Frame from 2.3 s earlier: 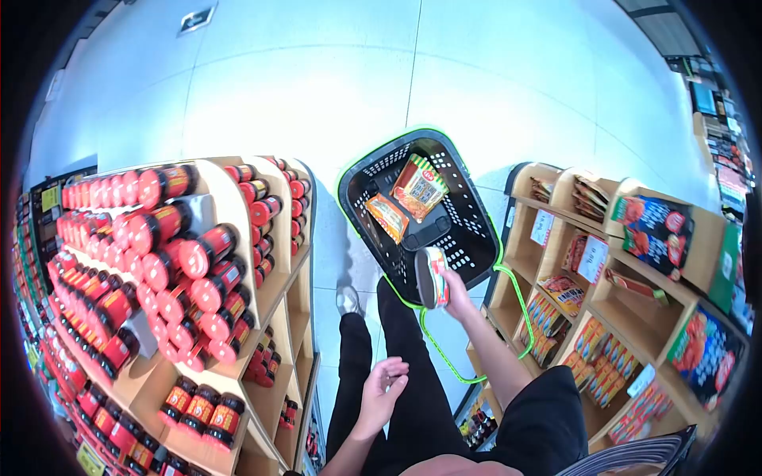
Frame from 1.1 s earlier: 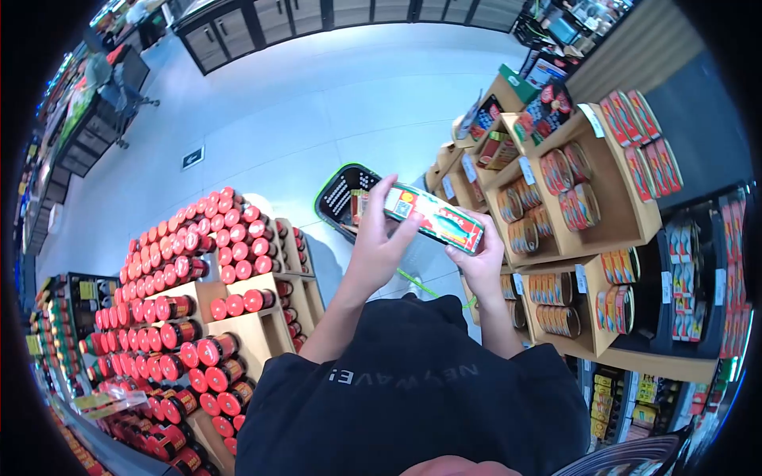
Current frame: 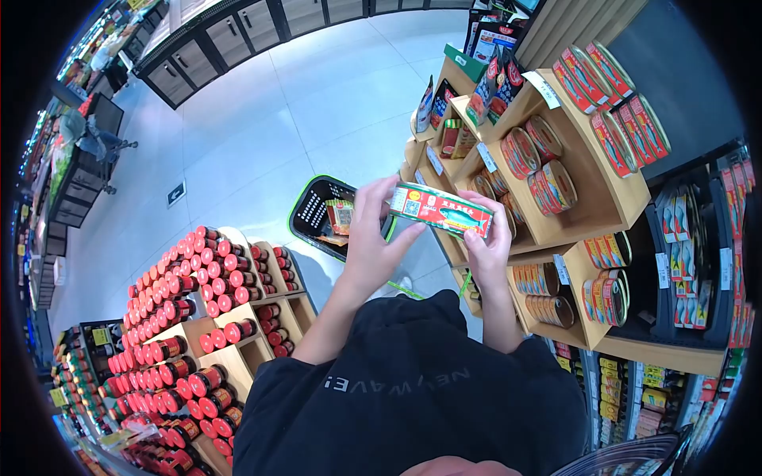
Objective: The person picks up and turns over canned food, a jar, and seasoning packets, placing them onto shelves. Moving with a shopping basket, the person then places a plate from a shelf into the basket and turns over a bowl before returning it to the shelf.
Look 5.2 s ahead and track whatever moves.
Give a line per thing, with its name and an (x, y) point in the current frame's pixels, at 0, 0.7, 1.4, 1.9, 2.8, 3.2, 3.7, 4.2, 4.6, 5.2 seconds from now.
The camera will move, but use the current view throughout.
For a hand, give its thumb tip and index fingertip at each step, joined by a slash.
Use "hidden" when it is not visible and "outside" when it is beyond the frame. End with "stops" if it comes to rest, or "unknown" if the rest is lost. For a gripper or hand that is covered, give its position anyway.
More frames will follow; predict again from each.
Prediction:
oval red fish can: (441, 211) (468, 199) (470, 197) (452, 198) (446, 200) (460, 212) (634, 142) (625, 135) (626, 136) (647, 125)
left hand: (422, 229)/(398, 182) (502, 372)/(506, 345) (423, 212)/(408, 184) (417, 201)/(413, 180) (424, 214)/(405, 182) (442, 234)/(422, 189) (423, 220)/(420, 194) (434, 228)/(434, 205) (444, 223)/(442, 199) (362, 227)/(364, 224)
right hand: (464, 236)/(472, 199) (489, 219)/(496, 193) (496, 218)/(503, 185) (484, 216)/(487, 181) (474, 227)/(490, 173) (463, 249)/(484, 183) (633, 159)/(649, 149) (628, 145)/(642, 136) (623, 150)/(646, 136) (438, 205)/(442, 200)

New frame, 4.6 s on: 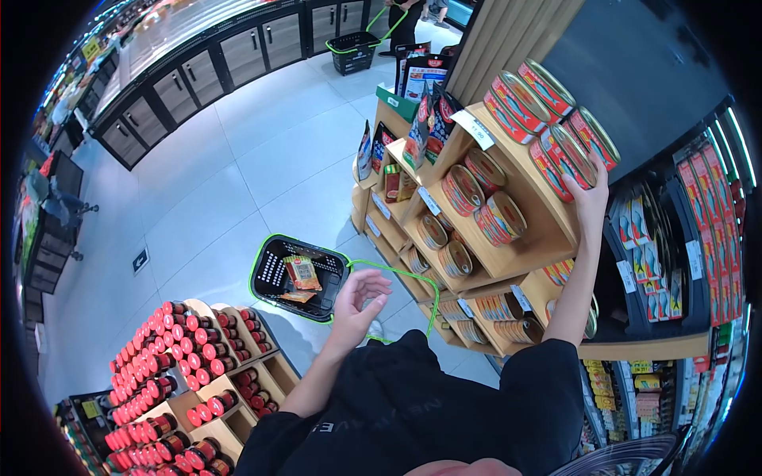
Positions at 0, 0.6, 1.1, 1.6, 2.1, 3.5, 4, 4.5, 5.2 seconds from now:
oval red fish can: (569, 157) (591, 140) stops
yellow grilled fish seasoning packet: (298, 295) (298, 295) (298, 295) (290, 290) (291, 279) (309, 169) (307, 157) (318, 166) (315, 173)
left hand: (384, 298)/(379, 273) (315, 296)/(316, 292) (293, 295)/(295, 295) (294, 292)/(297, 292) (272, 277)/(283, 274) (312, 256)/(302, 236) (310, 244)/(305, 229) (318, 244)/(315, 235) (325, 262)/(314, 240)
right hand: (567, 175)/(590, 154) (386, 259)/(390, 253) (317, 337)/(320, 335) (316, 343)/(320, 342) (314, 289)/(310, 271) (348, 220)/(354, 194) (370, 217)/(358, 194) (370, 223)/(355, 205) (362, 226)/(348, 213)

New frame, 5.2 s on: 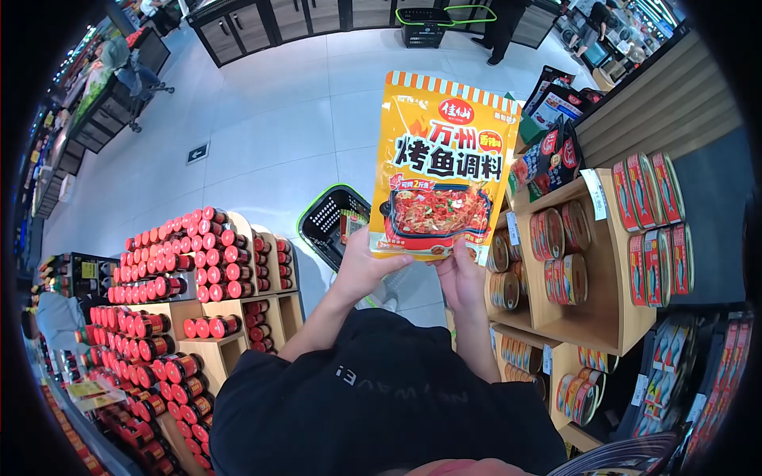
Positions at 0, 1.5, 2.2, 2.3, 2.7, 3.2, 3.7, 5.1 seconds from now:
yellow grilled fish seasoning packet: (443, 168) (430, 270) (436, 250) (436, 247) (455, 227) (463, 226) (461, 219) (461, 219)
left hand: (411, 261)/(408, 233) (409, 270)/(402, 242) (392, 327)/(390, 324) (384, 333)/(383, 330) (384, 339)/(383, 337) (387, 333)/(386, 331) (356, 304)/(357, 304) (331, 296)/(337, 297)
right hand: (462, 241)/(453, 220) (436, 291)/(436, 279) (441, 255)/(441, 254) (446, 248)/(446, 248) (466, 234)/(465, 243) (472, 226)/(472, 236) (401, 226)/(402, 227) (369, 237)/(377, 240)

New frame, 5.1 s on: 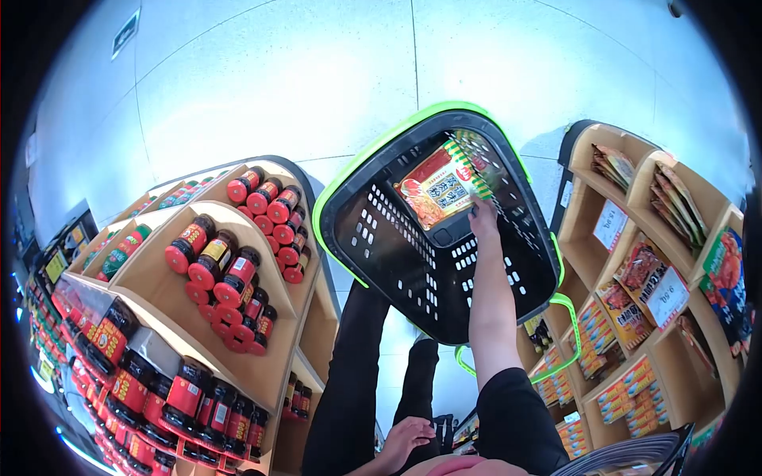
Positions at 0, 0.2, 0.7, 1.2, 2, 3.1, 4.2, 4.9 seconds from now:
green-striped steamed meat seasoning packet: (443, 186) (431, 186) outside hidden hidden hidden outside outside
left hand: (418, 426)/(426, 422) (417, 425)/(425, 423) outside unknown
right hand: (473, 195)/(483, 194) (459, 193)/(455, 191) outside outside unknown

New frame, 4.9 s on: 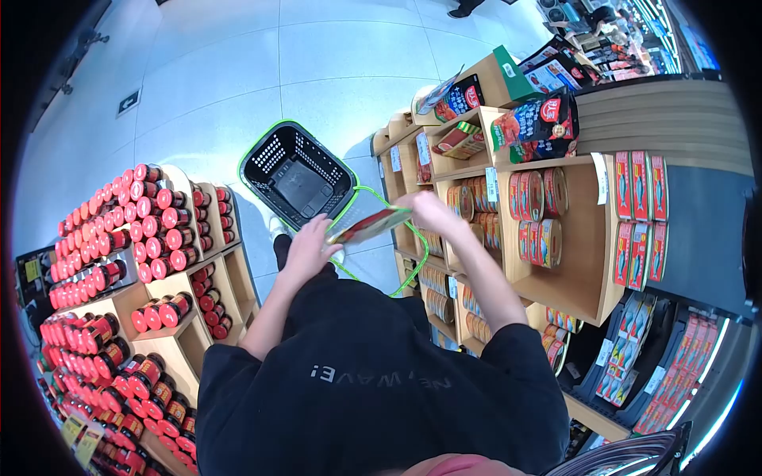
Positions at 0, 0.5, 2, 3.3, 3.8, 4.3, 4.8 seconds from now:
green-striped steamed meat seasoning packet: (371, 225) (437, 146) (464, 157) (464, 157) hidden hidden hidden
black shopping basket with green handle: (299, 178) (299, 178) (302, 181) (240, 117) (299, 69) (377, 33) (408, 9)
left hand: (337, 246)/(330, 225) (256, 283)/(249, 278) (309, 295)/(307, 292) (217, 200)/(222, 196) (243, 132)/(245, 128) (311, 81)/(305, 75) (317, 42)/(309, 40)
right hand: (409, 210)/(395, 207) (459, 142)/(455, 140) (404, 284)/(404, 286) (234, 208)/(253, 212) (281, 147)/(295, 157) (333, 101)/(343, 113) (331, 54)/(338, 71)

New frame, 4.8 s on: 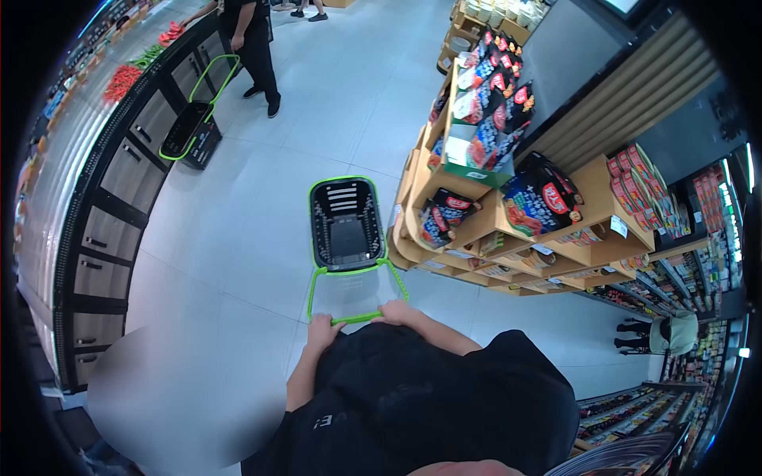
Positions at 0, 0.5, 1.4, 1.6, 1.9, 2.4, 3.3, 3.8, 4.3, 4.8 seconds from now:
black shopping basket with green handle: (348, 224) (328, 205) (382, 104) (388, 96) (386, 79) (387, 58) (395, 64) (396, 46) stops
black and blue crayfish seasoning pouch: (479, 105) (479, 105) (479, 105) (479, 105) (479, 105) (479, 105) (479, 105) (515, 70) (462, 72) (453, 82)
left hand: (345, 325)/(332, 328) (319, 299)/(306, 292) (323, 175)/(310, 178) (338, 160)/(336, 164) (338, 137)/(339, 140) (316, 107)/(317, 109) (314, 90)/(309, 89) (316, 88)/(302, 76) (409, 37)/(429, 45) (418, 51)/(437, 38)
right hand: (373, 323)/(384, 316) (345, 301)/(357, 295) (355, 187)/(366, 194) (356, 172)/(367, 181) (354, 146)/(364, 155) (437, 94)/(450, 95) (508, 83)/(513, 83) (528, 46)/(529, 47) (510, 52)/(510, 52) (457, 51)/(447, 44)

